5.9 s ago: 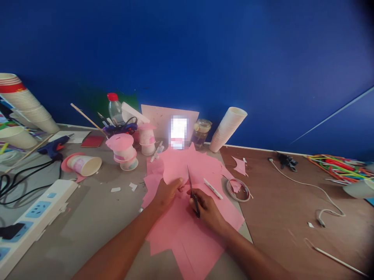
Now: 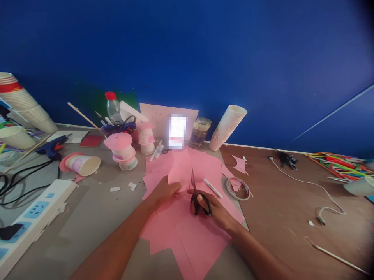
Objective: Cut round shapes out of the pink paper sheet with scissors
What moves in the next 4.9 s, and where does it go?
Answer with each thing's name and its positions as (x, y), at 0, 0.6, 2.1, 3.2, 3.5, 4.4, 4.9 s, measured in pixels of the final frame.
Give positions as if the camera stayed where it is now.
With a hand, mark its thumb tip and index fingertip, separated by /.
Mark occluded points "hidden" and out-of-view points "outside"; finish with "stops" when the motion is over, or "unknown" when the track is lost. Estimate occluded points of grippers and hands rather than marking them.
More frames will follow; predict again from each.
left hand: (179, 186)/(171, 189) (181, 189)/(179, 194) (181, 189)/(179, 194) (180, 188)/(177, 193) (179, 188)/(177, 194) (177, 179)/(176, 180) (175, 176)/(173, 174)
right hand: (197, 195)/(188, 194) (196, 199)/(201, 206) (194, 198)/(199, 204) (195, 199)/(199, 204) (195, 199)/(199, 205) (194, 200)/(197, 206) (194, 200)/(195, 204)

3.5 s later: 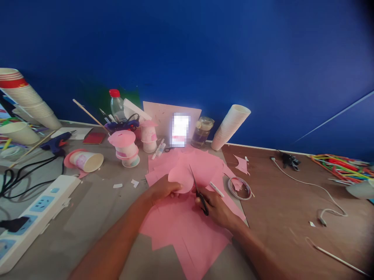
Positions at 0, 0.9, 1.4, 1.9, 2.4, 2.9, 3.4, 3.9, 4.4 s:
black-handled scissors: (197, 189) (196, 190) (196, 190) (197, 186) (189, 193) (189, 191) (189, 191) stops
round pink paper cutout: (181, 178) (178, 177) (178, 175) (181, 168) (172, 170) stops
left hand: (181, 186)/(179, 192) (180, 178)/(178, 178) (178, 175)/(175, 172) (176, 169)/(184, 168) (180, 173)/(179, 177) (183, 175)/(179, 181) stops
right hand: (197, 198)/(201, 203) (196, 199)/(199, 204) (196, 198)/(197, 203) (195, 191)/(194, 195) (185, 198)/(183, 197) (186, 196)/(183, 194) (187, 195)/(184, 195) (188, 197)/(185, 197) (189, 198)/(187, 198)

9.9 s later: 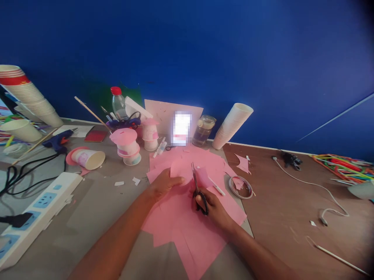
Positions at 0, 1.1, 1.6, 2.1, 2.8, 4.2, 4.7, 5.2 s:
black-handled scissors: (197, 189) (196, 188) (196, 189) (211, 180) (211, 180) (205, 182) (202, 184) (197, 181)
pink paper sheet with curved cut edges: (201, 177) (199, 180) (199, 180) (202, 177) (216, 166) (227, 172) stops
right hand: (197, 194)/(195, 200) (195, 197)/(196, 203) (194, 198)/(194, 200) (217, 181)/(202, 182) (215, 180)/(203, 180) (204, 185)/(200, 179) (204, 189)/(203, 179) (200, 193)/(200, 179)

